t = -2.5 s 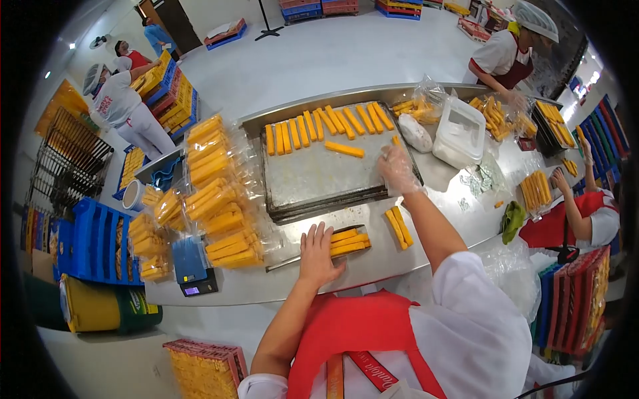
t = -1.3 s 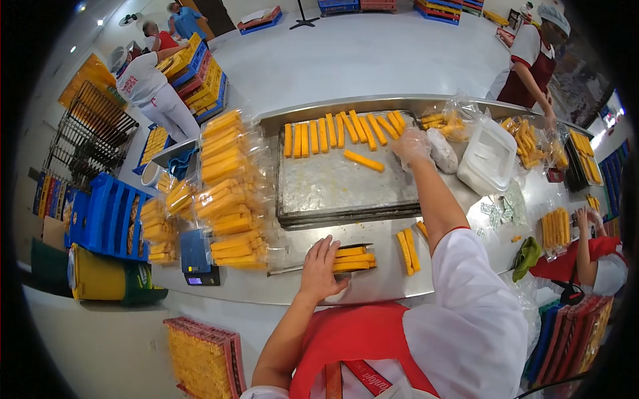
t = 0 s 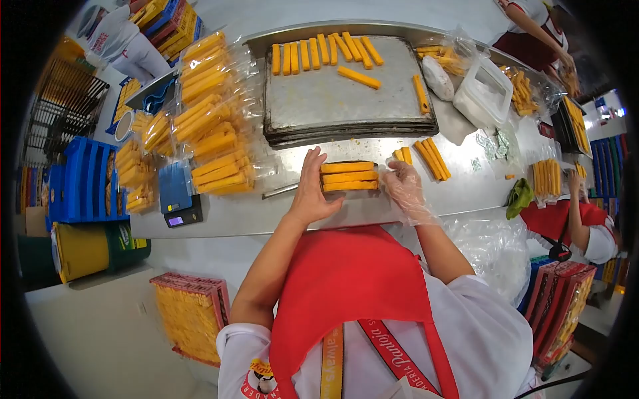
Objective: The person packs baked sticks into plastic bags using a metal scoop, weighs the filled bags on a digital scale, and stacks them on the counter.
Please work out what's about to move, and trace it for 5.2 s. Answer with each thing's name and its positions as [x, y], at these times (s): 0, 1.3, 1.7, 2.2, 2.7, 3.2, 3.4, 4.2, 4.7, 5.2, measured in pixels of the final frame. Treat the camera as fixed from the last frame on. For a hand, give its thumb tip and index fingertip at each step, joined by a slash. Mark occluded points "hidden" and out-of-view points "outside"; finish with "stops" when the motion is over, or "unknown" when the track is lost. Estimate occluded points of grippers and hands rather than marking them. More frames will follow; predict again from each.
clear plastic bag: hidden hidden hidden hidden hidden [504, 291] [510, 310] [473, 295] [416, 307] [328, 301]
left hand: [340, 198]/[325, 154] [332, 233]/[329, 191] [323, 257]/[318, 220] [363, 288]/[369, 263] [392, 296]/[410, 275] [404, 297]/[420, 275] [452, 291]/[467, 272] [440, 290]/[453, 278] [381, 300]/[404, 275] [313, 317]/[309, 284]
right hand: [383, 172]/[390, 162] [466, 173]/[470, 166] [464, 175]/[466, 175] [530, 258]/[530, 248] [480, 267]/[479, 266] [506, 284]/[506, 283] [521, 302]/[521, 303] [500, 299]/[497, 298] [467, 302]/[451, 298] [361, 254]/[352, 253]

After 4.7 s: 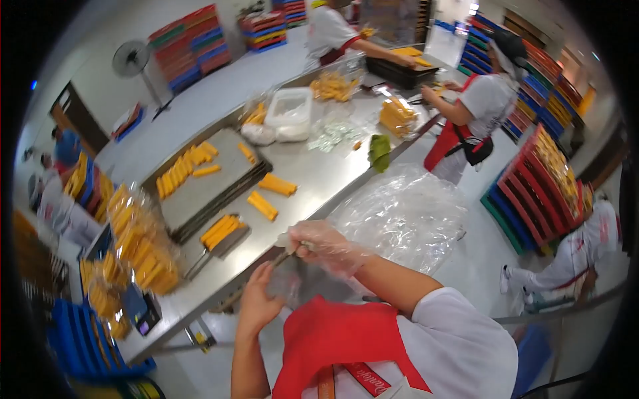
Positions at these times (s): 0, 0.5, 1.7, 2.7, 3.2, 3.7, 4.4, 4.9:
metal scoop: [224, 238] [224, 238] [289, 236] [267, 236] [265, 238] [271, 219] [232, 223] [217, 228]
clear plastic bag: [285, 274] [236, 313] [206, 243] [228, 240] [239, 243] [204, 262] [131, 301] [128, 299]
batch of baked sticks: [221, 231] [221, 231] [270, 232] [250, 237] [246, 241] [204, 265] [131, 299] [129, 297]
left hand: [272, 294]/[269, 261] [228, 331]/[215, 307] [216, 252]/[213, 226] [229, 242]/[231, 217] [238, 250]/[238, 231] [201, 282]/[190, 257] [132, 303]/[122, 302] [135, 306]/[113, 293]
right hand: [293, 231]/[289, 243] [218, 258]/[222, 266] [301, 224]/[305, 230] [306, 233]/[308, 227] [276, 233]/[284, 235] [286, 223]/[293, 225] [244, 223]/[253, 228] [227, 224]/[243, 225]

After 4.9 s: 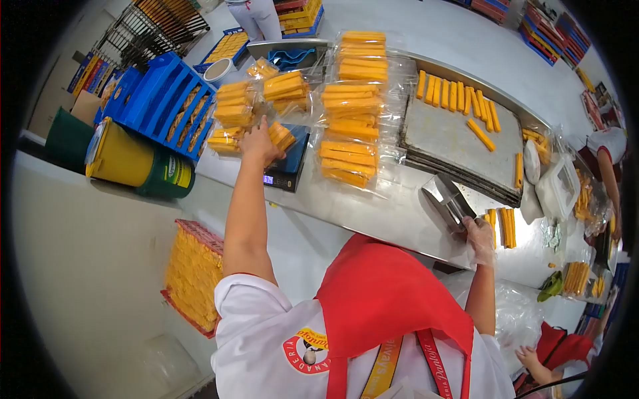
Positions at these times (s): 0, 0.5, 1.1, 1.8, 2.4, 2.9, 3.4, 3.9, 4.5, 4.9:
clear plastic bag: [277, 139] [260, 145] [276, 161] [275, 145] [275, 145] [275, 145] [274, 142] [248, 158] [211, 157] [212, 158]
batch of baked sticks: [280, 138] [261, 143] [277, 161] [275, 141] [275, 141] [275, 141] [274, 140] [249, 157] [212, 155] [212, 157]
left hand: [281, 156]/[263, 119] [257, 157]/[245, 137] [269, 150]/[282, 145] [227, 161]/[207, 135] [266, 282]/[242, 284] [263, 258]/[237, 256] [274, 141]/[260, 149] [230, 162]/[232, 160] [213, 165]/[215, 166] [207, 164]/[202, 170]
right hand: [467, 219]/[469, 230] [465, 220]/[472, 232] [465, 219]/[471, 230] [466, 213]/[470, 216] [460, 206]/[463, 206] [464, 206]/[468, 204] [478, 218]/[483, 207] [498, 226]/[496, 221] [466, 195]/[468, 193] [471, 207]/[472, 205]

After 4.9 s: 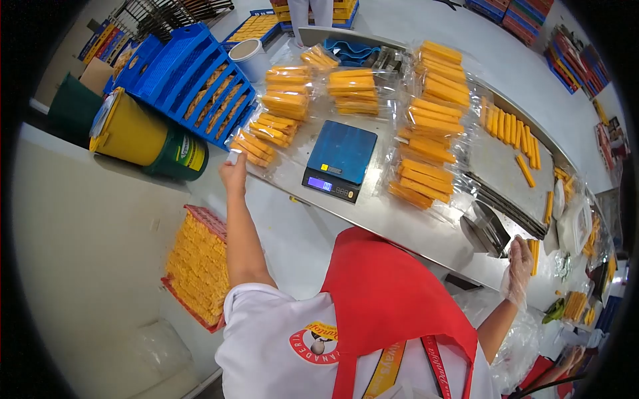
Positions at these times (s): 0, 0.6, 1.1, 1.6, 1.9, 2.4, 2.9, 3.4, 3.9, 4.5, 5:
metal scoop: [489, 230] [472, 227] [472, 227] [469, 235] [479, 234] [476, 237] [477, 240] [476, 245] [478, 244] stops
handful of baked sticks: [493, 119] [493, 119] [493, 119] [496, 113] [490, 120] [499, 244] [493, 251] stops
baked stick: hidden hidden hidden hidden hidden [519, 131] [519, 131] [498, 116] [489, 156] stops
baked stick: hidden hidden hidden hidden hidden [523, 135] [523, 135] [497, 118] [485, 160] stops
baked stick: hidden hidden hidden hidden hidden [529, 136] [529, 136] [508, 117] [513, 156] [511, 171] [524, 185]
left hand: [247, 156]/[239, 162] [488, 251]/[488, 216] [477, 253]/[493, 237] [482, 254]/[487, 238] [484, 252]/[488, 238] [477, 254]/[479, 242] [477, 259]/[489, 234] stops
right hand: [518, 242]/[516, 238] [487, 246]/[481, 240] [510, 172]/[507, 171] [484, 117]/[494, 121] [491, 132]/[499, 129] [513, 237]/[506, 241] [520, 206]/[520, 212] [498, 127]/[506, 122] [512, 166]/[512, 153] [510, 188]/[513, 185] [525, 201]/[523, 198]

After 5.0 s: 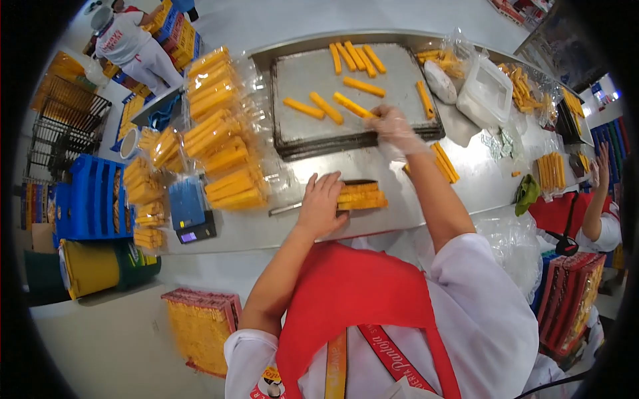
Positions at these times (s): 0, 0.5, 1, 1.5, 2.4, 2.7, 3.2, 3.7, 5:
baked stick: [326, 108] [326, 108] [326, 108] [375, 169] hidden hidden hidden hidden hidden
baked stick: [353, 106] [365, 185] stops
baked stick: [345, 56] [345, 56] [345, 56] [345, 56] [345, 56] [345, 56] [345, 56] [342, 56] [392, 112]
right hand: [367, 120]/[371, 116] [383, 185]/[387, 173] [346, 121]/[352, 115] [394, 177]/[390, 165] [449, 160]/[449, 157] [386, 99]/[386, 93] [318, 99]/[322, 92] [339, 67]/[350, 59] [417, 133]/[415, 127]

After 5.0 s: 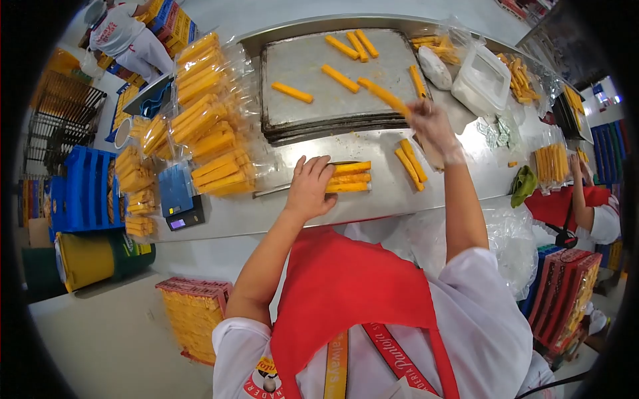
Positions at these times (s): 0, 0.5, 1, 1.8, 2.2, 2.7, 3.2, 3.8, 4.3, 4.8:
metal scoop: [337, 178] [339, 177] [340, 178] [339, 180] [344, 177] [351, 169] [351, 168] [355, 175] stops
three baked sticks: [354, 46] [354, 46] [354, 46] [368, 159] [354, 174] [358, 167] stops
clear plastic bag: hidden hidden hidden hidden hidden hidden hidden hidden [456, 262] [496, 294]
left hand: [334, 197]/[332, 169] [339, 195]/[336, 164] [339, 197]/[339, 157] [337, 195]/[331, 150] [349, 192]/[339, 146] [350, 183]/[347, 146] [343, 196]/[346, 161] [440, 260]/[466, 250] [443, 272]/[441, 270] [502, 279]/[504, 278]
right hand: [408, 117]/[406, 111] [369, 178]/[366, 170] [376, 59]/[386, 56] [383, 173]/[372, 142] [371, 176]/[377, 147] [427, 134]/[433, 123] [459, 131]/[463, 134] [507, 236]/[507, 232] [487, 347]/[484, 347] [497, 309]/[499, 306]

